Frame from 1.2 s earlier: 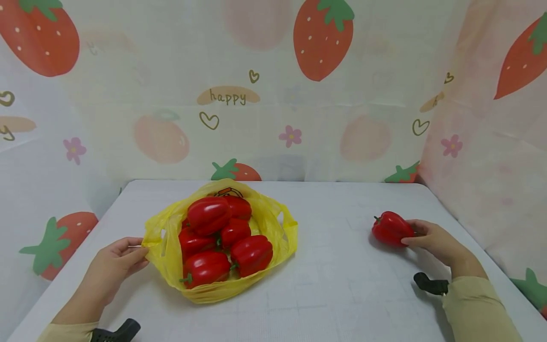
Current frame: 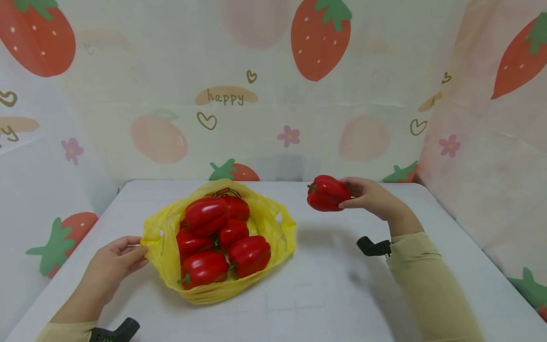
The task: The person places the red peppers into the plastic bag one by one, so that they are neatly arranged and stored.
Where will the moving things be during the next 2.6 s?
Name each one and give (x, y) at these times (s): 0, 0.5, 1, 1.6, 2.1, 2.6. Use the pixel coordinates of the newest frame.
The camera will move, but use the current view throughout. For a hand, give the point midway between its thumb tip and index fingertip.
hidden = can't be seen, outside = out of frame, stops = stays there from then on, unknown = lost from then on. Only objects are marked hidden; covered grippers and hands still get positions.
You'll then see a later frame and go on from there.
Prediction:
red bell pepper: (328, 194) (285, 197) (247, 215) (225, 232) (222, 241) hidden
right hand: (328, 194) (288, 195) (253, 210) (233, 225) (230, 231) unknown

